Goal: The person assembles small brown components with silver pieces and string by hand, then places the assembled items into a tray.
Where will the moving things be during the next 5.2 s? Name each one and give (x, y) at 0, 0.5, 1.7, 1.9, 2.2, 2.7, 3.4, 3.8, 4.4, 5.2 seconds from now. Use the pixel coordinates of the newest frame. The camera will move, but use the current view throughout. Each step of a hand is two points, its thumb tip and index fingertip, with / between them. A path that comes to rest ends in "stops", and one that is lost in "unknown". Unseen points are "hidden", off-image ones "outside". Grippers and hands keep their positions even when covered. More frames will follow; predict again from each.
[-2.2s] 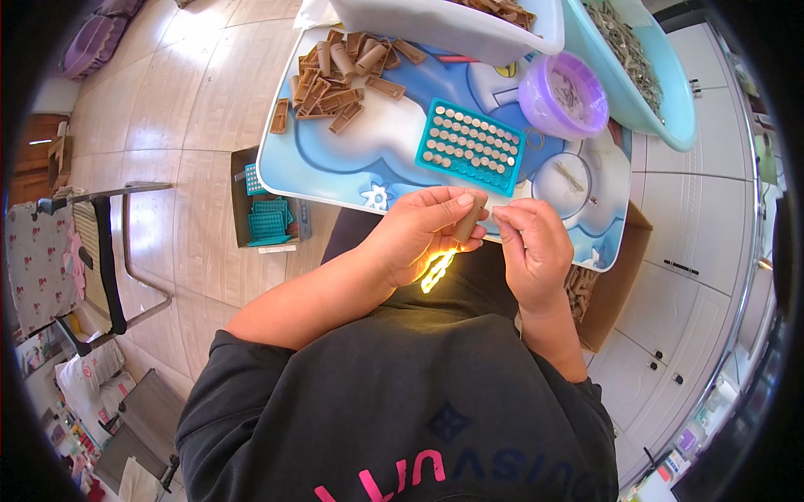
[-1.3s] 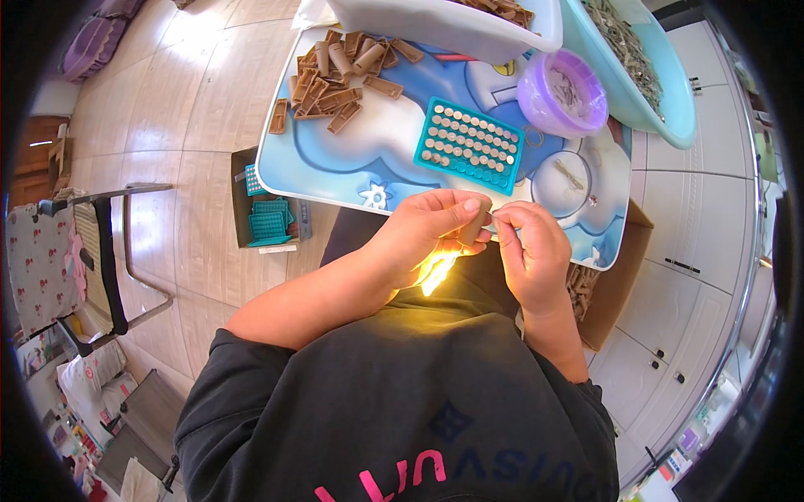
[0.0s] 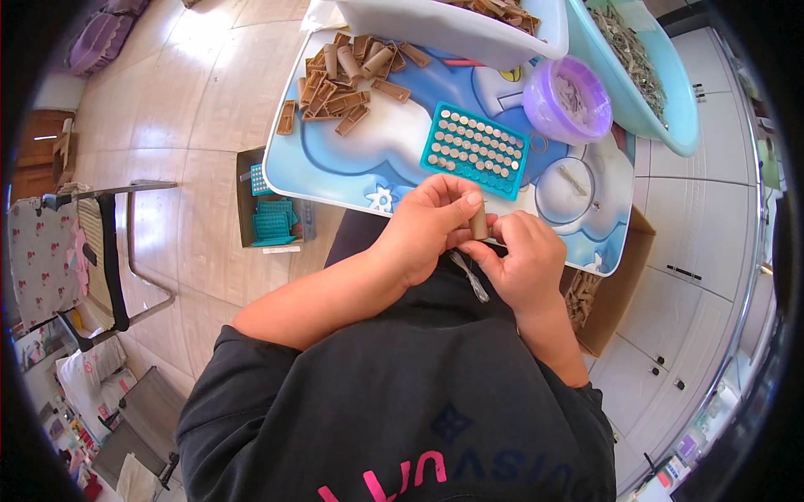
brown cork-shaped light with wire string: (477, 220) (498, 226) hidden hidden hidden hidden hidden hidden hidden hidden
brown plastic half-shell housing: hidden hidden (453, 270) (442, 268) hidden hidden hidden (415, 248) (434, 229) hidden
coiled silver LED wire string: (573, 181) (573, 181) (573, 181) (583, 190) (539, 219) (475, 239) (457, 221) (456, 215) (470, 247) (479, 251)
left hand: (474, 191)/(478, 189) (491, 206)/(498, 201) (452, 255)/(465, 252) (449, 258)/(468, 257) (481, 220)/(516, 202) (465, 255)/(471, 232) (461, 227)/(475, 196) (461, 221)/(468, 200) (471, 267)/(474, 249) (478, 219)/(474, 213)
right hand: (477, 233)/(498, 231) (498, 240)/(511, 250) (591, 213)/(601, 201) (589, 215)/(595, 211) (567, 248)/(573, 239) (513, 234)/(521, 225) (495, 230)/(496, 227) (481, 254)/(483, 252) (510, 256)/(514, 241) (485, 254)/(492, 226)

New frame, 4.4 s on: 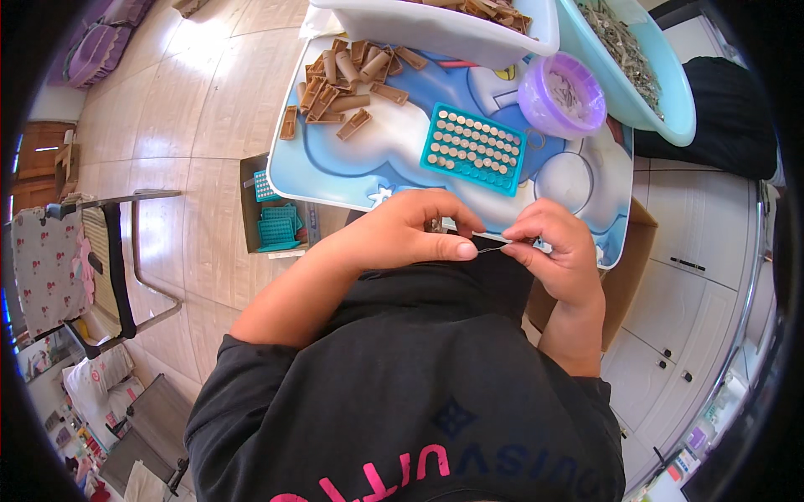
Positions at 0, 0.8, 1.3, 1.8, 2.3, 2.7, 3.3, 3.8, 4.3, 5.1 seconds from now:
brown plastic half-shell housing: (433, 226) hidden hidden hidden hidden (421, 187) (451, 193) (469, 218) (467, 220) (452, 191)
coiled silver LED wire string: (467, 241) (476, 244) (462, 260) (467, 258) (492, 204) (440, 328) (420, 282) (423, 269) (423, 272) (438, 238)
left hand: (470, 261)/(473, 244) (476, 214)/(471, 209) (477, 214)/(480, 231) (480, 219)/(481, 229) (472, 211)/(478, 186) (412, 142)/(437, 137) (441, 172)/(458, 161) (459, 193)/(481, 182) (459, 192)/(481, 185) (444, 175)/(455, 164)
right hand: (509, 250)/(512, 235) (484, 248)/(489, 220) (492, 227)/(498, 209) (490, 226)/(501, 199) (507, 205)/(514, 205) (464, 242)/(461, 246) (474, 229)/(469, 228) (483, 198)/(490, 193) (481, 201)/(487, 194) (450, 225)/(459, 213)

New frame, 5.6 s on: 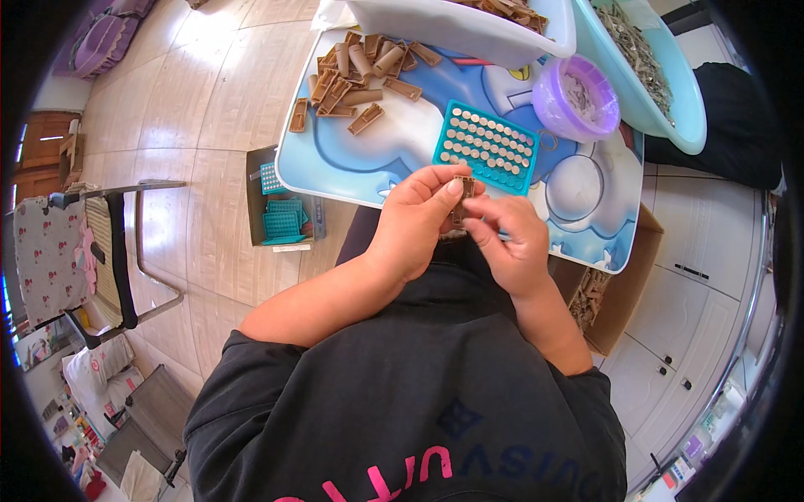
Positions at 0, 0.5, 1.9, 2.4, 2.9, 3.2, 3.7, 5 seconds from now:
brown plastic half-shell housing: (460, 201) (463, 224) hidden (464, 195) (463, 196) (463, 195) (463, 196) (445, 199)
coiled silver LED wire string: (452, 230) (453, 248) hidden hidden hidden hidden hidden (450, 231)
silver button cell batteries: hidden hidden (507, 169) (490, 182) (496, 165) (492, 165) (467, 185) hidden
left hand: (453, 179)/(465, 172) (464, 206)/(477, 199) unknown
right hand: (467, 224)/(472, 208) (509, 190)/(512, 184) (511, 172)/(516, 161) (492, 187)/(502, 180) (498, 175)/(501, 164) (499, 169)/(500, 159) (476, 189)/(483, 181) (551, 174)/(546, 180)

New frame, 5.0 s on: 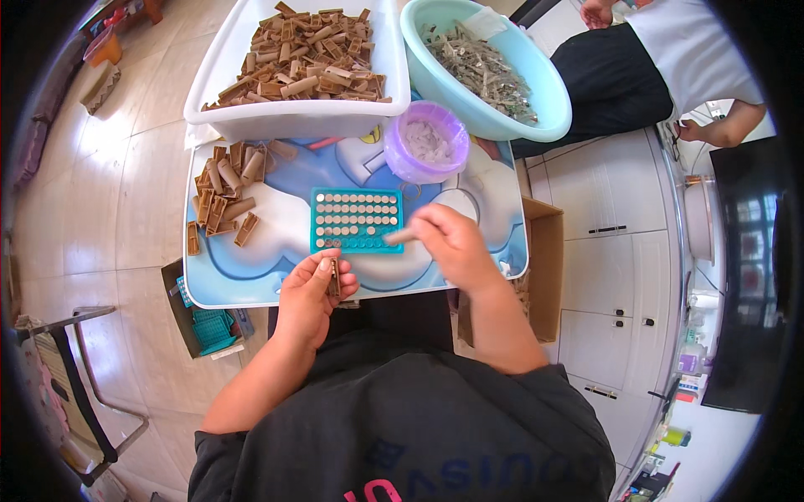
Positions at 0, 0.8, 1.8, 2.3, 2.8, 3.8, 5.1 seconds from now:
brown plastic half-shell housing: (333, 277) (329, 277) (360, 283) (361, 284) (367, 279) (390, 277) (372, 276)
brown plastic half-shell cover: (400, 236) (449, 245) (369, 284) (367, 282) (369, 277) (389, 275) (372, 276)
left hand: (324, 258)/(338, 253) (321, 257)/(335, 253) (344, 260)/(369, 255) (354, 266)/(375, 254) (364, 275)/(373, 251) (382, 292)/(373, 276) (365, 268)/(378, 258)
right hand: (415, 223)/(414, 229) (443, 261)/(448, 229) (372, 308)/(370, 254) (371, 306)/(364, 257) (370, 304)/(367, 253) (404, 275)/(399, 254) (434, 130)/(431, 125)

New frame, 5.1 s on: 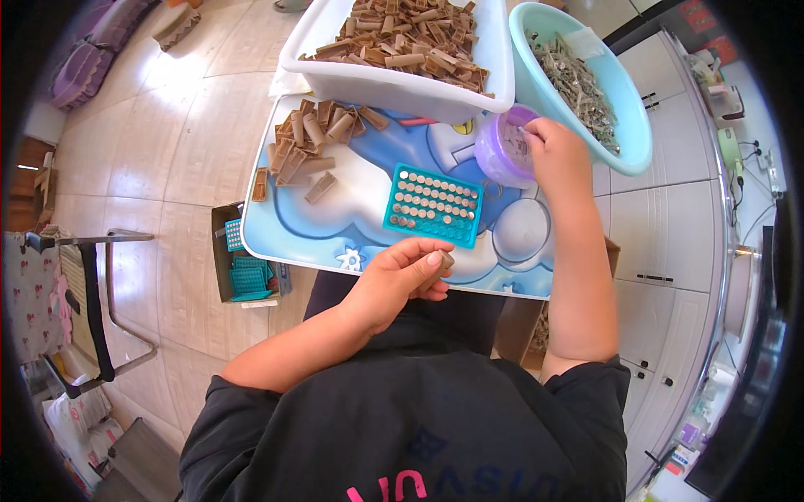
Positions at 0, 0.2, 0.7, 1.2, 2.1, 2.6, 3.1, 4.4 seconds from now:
brown plastic half-shell housing: (440, 265) (437, 273) (435, 268) (420, 267) (436, 268) (437, 270) (443, 271) (447, 274)
brown plastic half-shell cover: (440, 265) (437, 273) (435, 268) (420, 267) (436, 268) (437, 270) (443, 271) (447, 274)
small clear plastic tab: (523, 129) (530, 126) (531, 127) (442, 251) (463, 255) (456, 253) (461, 256) (458, 259)
left hand: (437, 255)/(450, 248) (439, 256)/(453, 252) (436, 246)/(450, 242) (421, 250)/(434, 247) (430, 248)/(453, 247) (433, 250)/(452, 250) stops
right hand: (529, 138)/(527, 132) (532, 135)/(532, 132) (532, 136)/(533, 131) (455, 264)/(449, 250) (470, 259)/(475, 257) (469, 263)/(467, 256) (468, 260)/(476, 258) (462, 259)/(465, 258)

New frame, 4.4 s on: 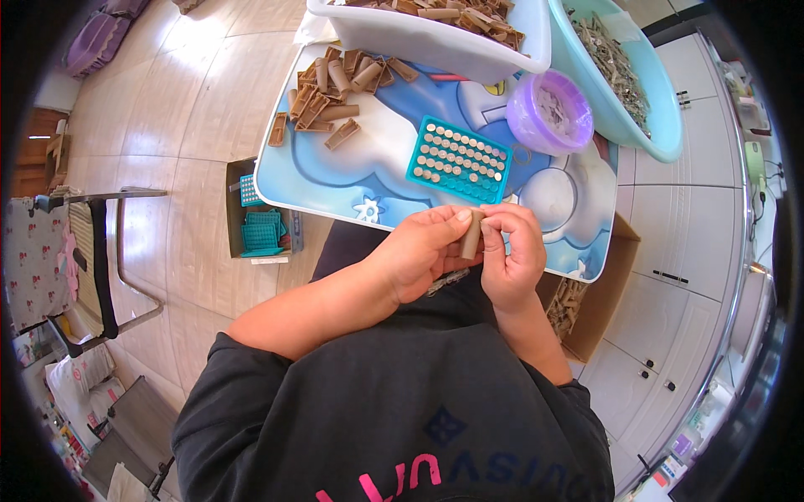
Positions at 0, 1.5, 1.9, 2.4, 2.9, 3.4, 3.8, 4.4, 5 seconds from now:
brown plastic half-shell housing: (471, 235) (602, 288) hidden hidden hidden hidden hidden hidden hidden
brown plastic half-shell cover: (471, 235) (602, 288) hidden hidden hidden hidden hidden hidden hidden
bunch of silver LED wire strings: hidden hidden hidden hidden (616, 64) (653, 44) (618, 77) (663, 70) hidden
left hand: (463, 209)/(484, 219) (424, 180)/(427, 167) (411, 175)/(417, 156) (409, 181)/(414, 158) (409, 184)/(413, 162) unknown
right hand: (488, 220)/(491, 219) (607, 297)/(598, 300) (616, 217)/(611, 206) (608, 157)/(608, 141) (608, 63)/(623, 45) (651, 49)/(649, 39) (620, 75)/(626, 66) (657, 65)/(658, 53) unknown

